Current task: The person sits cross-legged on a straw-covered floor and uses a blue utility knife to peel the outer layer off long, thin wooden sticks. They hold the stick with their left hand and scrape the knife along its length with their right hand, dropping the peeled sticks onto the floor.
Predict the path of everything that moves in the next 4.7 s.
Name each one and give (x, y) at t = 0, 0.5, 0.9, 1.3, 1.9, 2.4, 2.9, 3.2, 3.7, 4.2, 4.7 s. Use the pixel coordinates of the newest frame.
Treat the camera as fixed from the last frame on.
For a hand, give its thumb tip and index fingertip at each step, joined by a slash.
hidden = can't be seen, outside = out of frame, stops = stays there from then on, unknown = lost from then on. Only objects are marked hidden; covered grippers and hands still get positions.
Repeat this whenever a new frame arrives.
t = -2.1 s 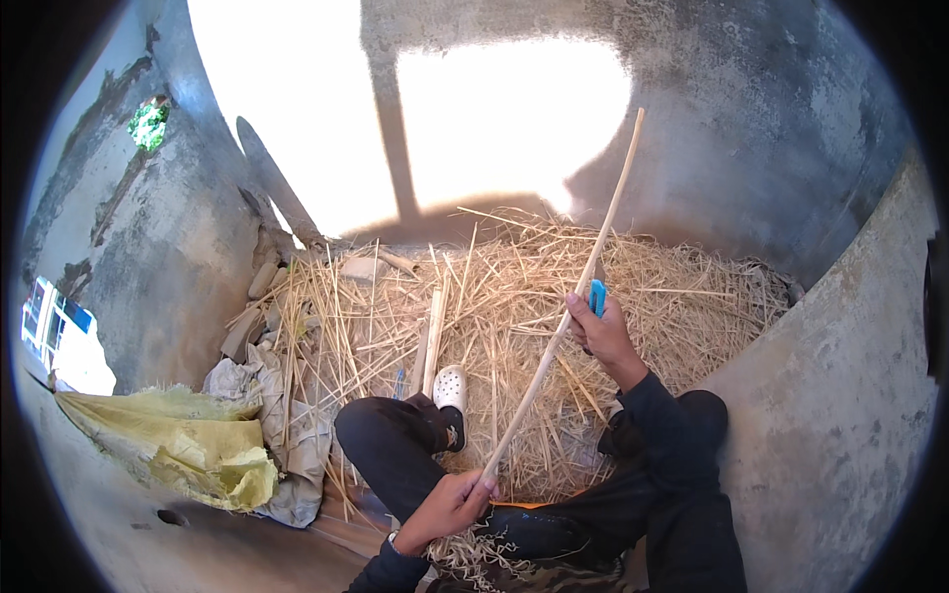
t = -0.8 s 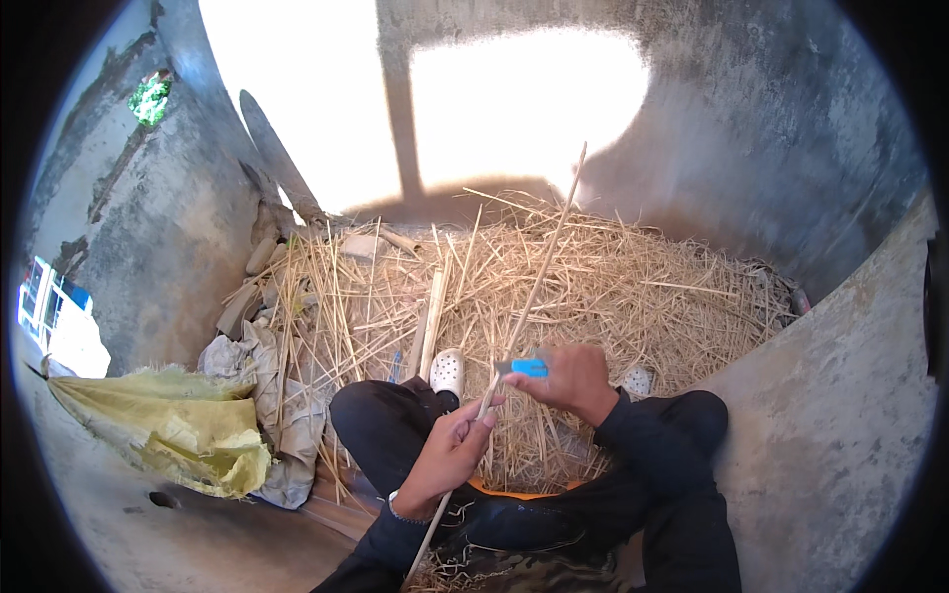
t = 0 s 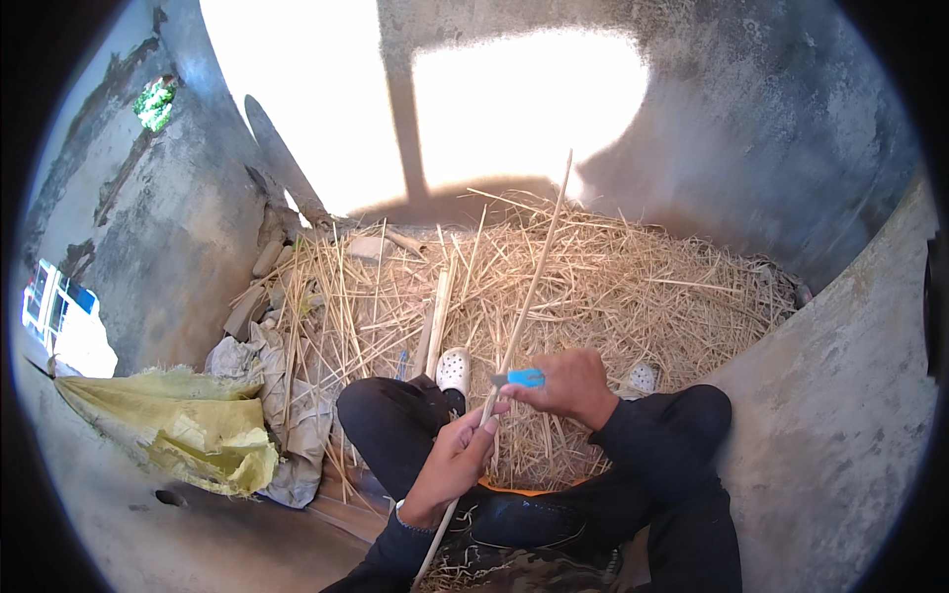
long thin wooden stick: (506, 363) (503, 369) (508, 369) (505, 371) (507, 364) (530, 369) (522, 370) (542, 377) (514, 352) (516, 354) (523, 350)
blue utility knife: (525, 378) (531, 374) (522, 393) (522, 384) (535, 353) (571, 317) (568, 295) (596, 271) (531, 365) (545, 345) (541, 368)
left hand: (497, 427)/(509, 410) (497, 432)/(505, 410) (497, 439)/(507, 419) (493, 445)/(504, 425) (496, 449)/(503, 426) (497, 460)/(508, 436) (498, 461)/(510, 440) (506, 479)/(520, 458) (483, 419)/(509, 424) (489, 414)/(504, 435) (490, 413)/(503, 437)
right hand: (505, 393)/(549, 385) (510, 389)/(552, 382) (507, 393)/(547, 380) (510, 376)/(548, 371) (524, 351)/(563, 350) (541, 339)/(577, 346) (543, 312)/(580, 326) (576, 271)/(605, 297) (519, 376)/(558, 364) stops

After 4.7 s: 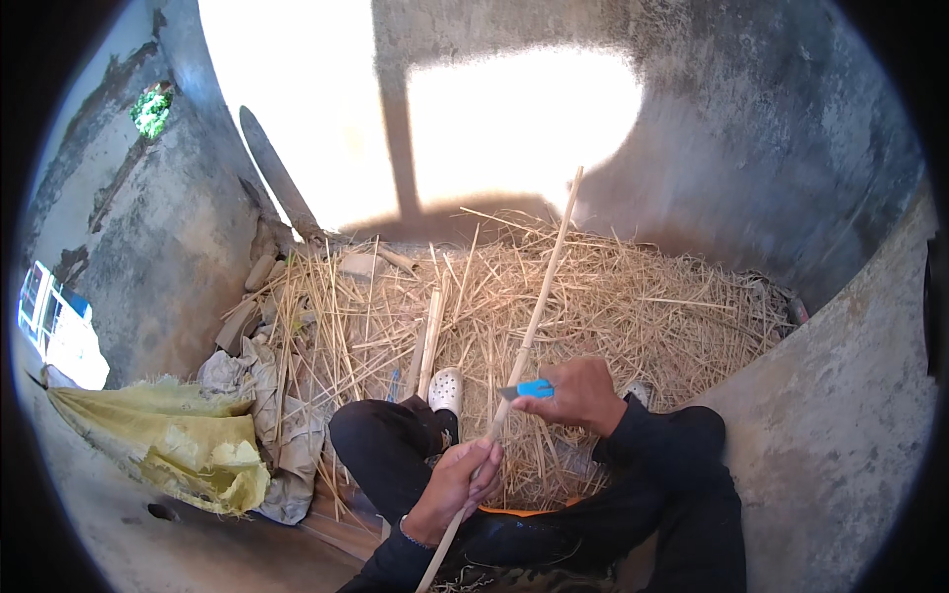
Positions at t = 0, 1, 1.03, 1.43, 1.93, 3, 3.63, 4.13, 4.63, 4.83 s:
blue utility knife: (534, 390) (534, 390) (528, 404) (545, 372) (554, 352) (563, 328) (540, 377) (542, 383) (543, 363) (533, 390)
left hand: (483, 437)/(496, 460) (486, 441)/(491, 466) (487, 440)/(492, 466) (485, 449)/(490, 478) (493, 455)/(499, 483) (494, 455)/(498, 480) (494, 454)/(497, 480) (494, 465)/(499, 487) (512, 472)/(491, 485) (515, 470)/(492, 481)
right hand: (517, 396)/(558, 383) (514, 407)/(552, 393) (512, 415)/(551, 398) (522, 386)/(564, 374) (542, 365)/(579, 359) (539, 352)/(576, 355) (517, 401)/(560, 385) (524, 401)/(555, 386) (523, 381)/(558, 369) (520, 392)/(555, 380)

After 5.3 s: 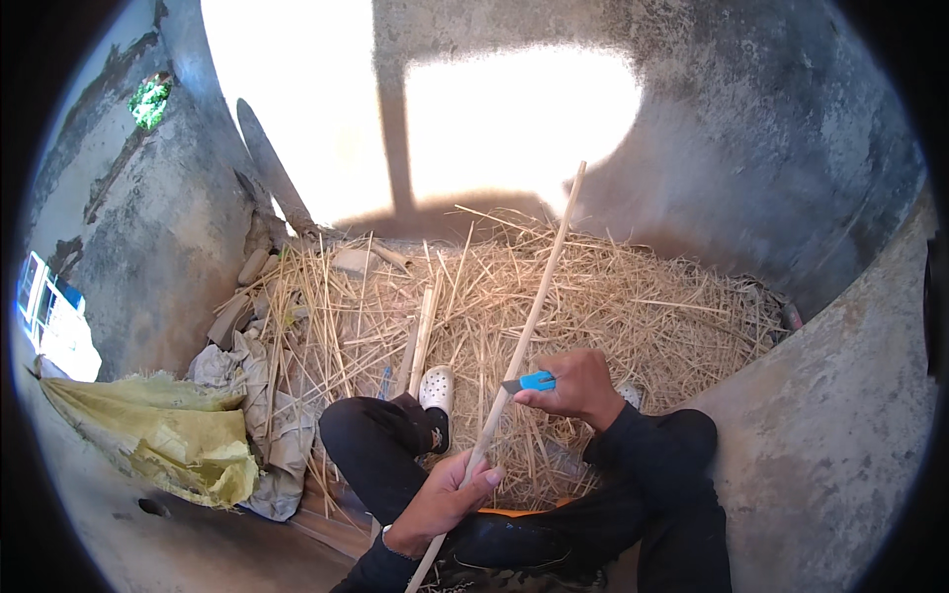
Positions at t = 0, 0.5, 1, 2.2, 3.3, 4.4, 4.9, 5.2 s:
long thin wooden stick: (512, 374) (516, 371) (515, 377) (530, 386) (505, 368) (506, 372) stops
blue utility knife: (535, 381) (529, 400) (550, 361) (645, 272) (525, 382) (523, 396) (542, 356) (541, 355)
left hand: (503, 473)/(478, 483) (506, 483)/(478, 492) (508, 485)/(481, 490) (495, 490)/(500, 500) (491, 436)/(507, 437) (483, 434)/(503, 440) (482, 437)/(501, 443) (487, 443)/(504, 442)
right hand: (513, 404)/(553, 386) (511, 409)/(553, 394) (522, 389)/(565, 382) (624, 256)/(644, 295) (506, 402)/(553, 380) (501, 418)/(550, 400) (515, 382)/(558, 376) (513, 384)/(555, 378)

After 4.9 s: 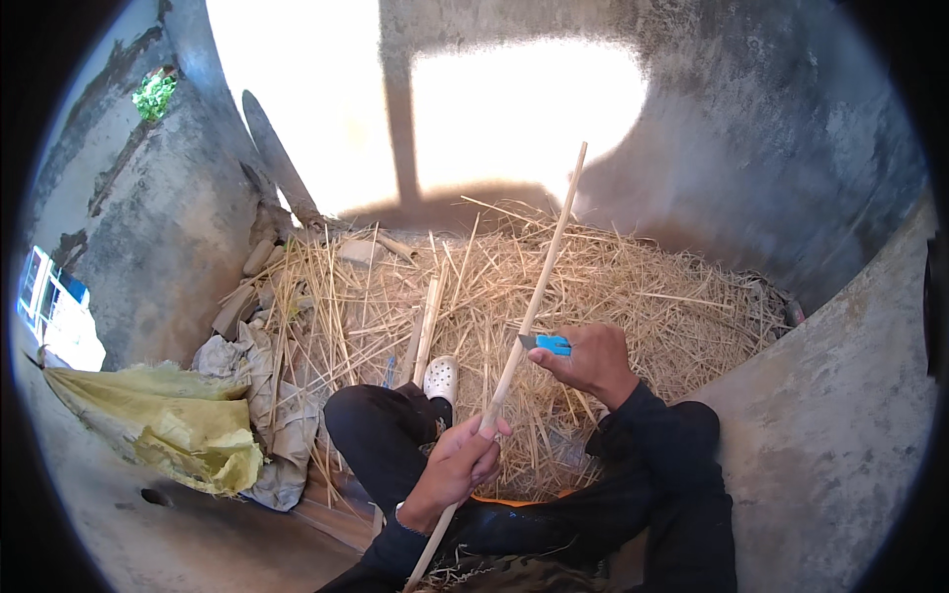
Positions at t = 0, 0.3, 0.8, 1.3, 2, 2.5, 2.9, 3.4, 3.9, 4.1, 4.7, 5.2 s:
long thin wooden stick: (512, 363) (511, 363) (514, 363) (517, 367) (503, 388) (535, 403) (506, 393) (512, 388) (501, 393) (498, 383) (512, 391) (558, 387)
blue utility knife: (552, 344) (550, 343) (533, 375) (536, 376) (526, 387) (598, 304) (552, 355) (532, 395) (522, 411) (525, 390) (541, 370) (637, 249)
left hand: (490, 423)/(509, 430) (495, 429)/(512, 428) (495, 439)/(499, 408) (487, 447)/(487, 412) (487, 452)/(485, 419) (495, 475)/(498, 441) (488, 461)/(486, 424) (483, 462)/(485, 421) (478, 459)/(477, 415) (476, 458)/(473, 417) (480, 466)/(482, 428) (484, 511)/(488, 474)
right hand: (524, 369)/(567, 364) (522, 371)/(564, 366) (519, 380)/(561, 374) (514, 389)/(553, 383) (508, 396)/(548, 388) (563, 316)/(593, 337) (525, 380)/(561, 377) (516, 400)/(554, 395) (503, 418)/(541, 407) (503, 411)/(543, 401) (530, 364)/(565, 366) (614, 263)/(642, 279)

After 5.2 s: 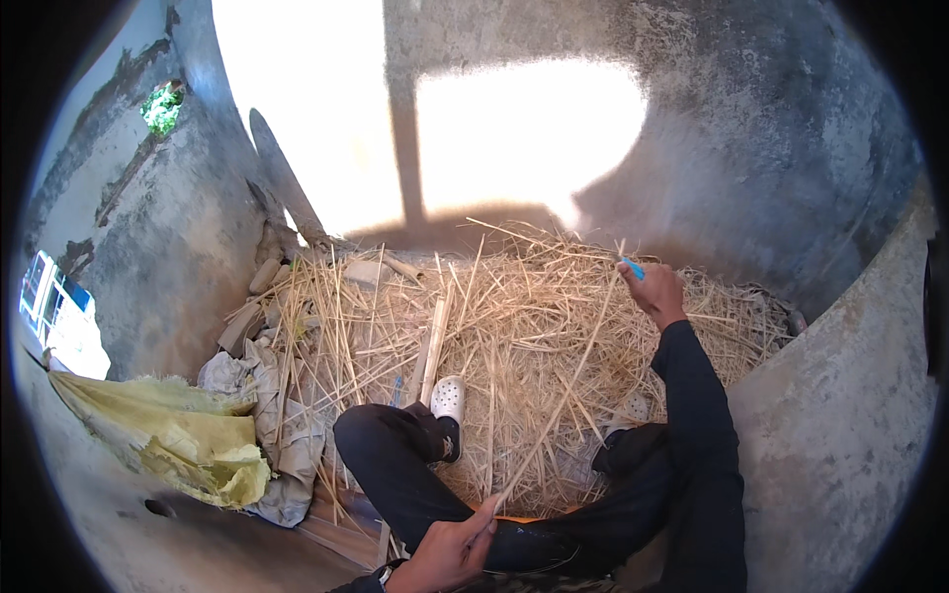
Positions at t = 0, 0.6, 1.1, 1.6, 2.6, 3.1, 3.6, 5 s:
long thin wooden stick: (560, 405) (516, 401) (507, 402) (509, 404) (517, 398) (561, 422) (509, 401) (530, 405)
blue utility knife: (635, 268) (673, 276) (548, 373) (526, 423) (556, 370) (637, 287) (541, 384) (582, 324)
left hand: (491, 527)/(494, 491) (475, 502)/(486, 480) (487, 472)/(498, 451) (491, 479)/(490, 448) (489, 485)/(487, 453) (495, 536)/(499, 505) (484, 471)/(496, 449) (490, 507)/(493, 476)
right hand: (613, 283)/(640, 297) (655, 265)/(669, 298) (523, 397)/(561, 394) (510, 430)/(548, 418) (532, 385)/(568, 385) (615, 278)/(638, 310) (521, 398)/(561, 391) (557, 335)/(588, 348)

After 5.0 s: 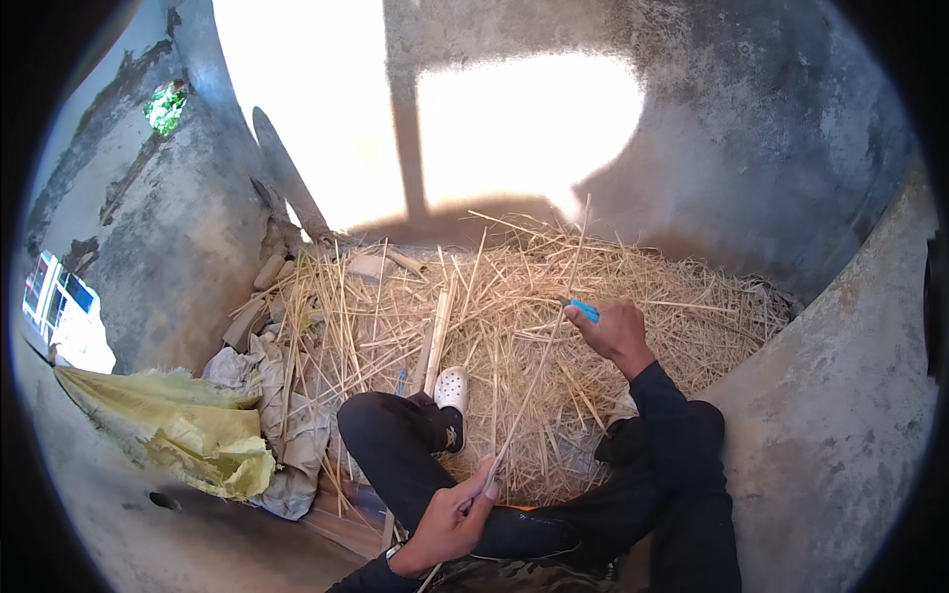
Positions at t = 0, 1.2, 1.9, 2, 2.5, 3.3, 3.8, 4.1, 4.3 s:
long thin wooden stick: (532, 388) (513, 381) (510, 378) (510, 379) (510, 381) (530, 380) (567, 388) (565, 394) (537, 378)
blue utility knife: (584, 310) (549, 357) (533, 389) (524, 409) (531, 393) (551, 383) (648, 253) (692, 258) (639, 282)
left hand: (493, 490)/(496, 459) (491, 449)/(503, 430) (474, 446)/(506, 444) (475, 446)/(507, 448) (481, 445)/(507, 469) (490, 460)/(515, 485) (504, 488)/(525, 512) (501, 492)/(524, 509) (493, 460)/(519, 468)
right hand: (559, 320)/(590, 334) (528, 370)/(564, 370) (510, 409)/(550, 400) (510, 412)/(549, 402) (512, 411)/(552, 397) (536, 378)/(572, 375) (632, 242)/(655, 272) (677, 235)/(687, 278) (617, 272)/(640, 305)

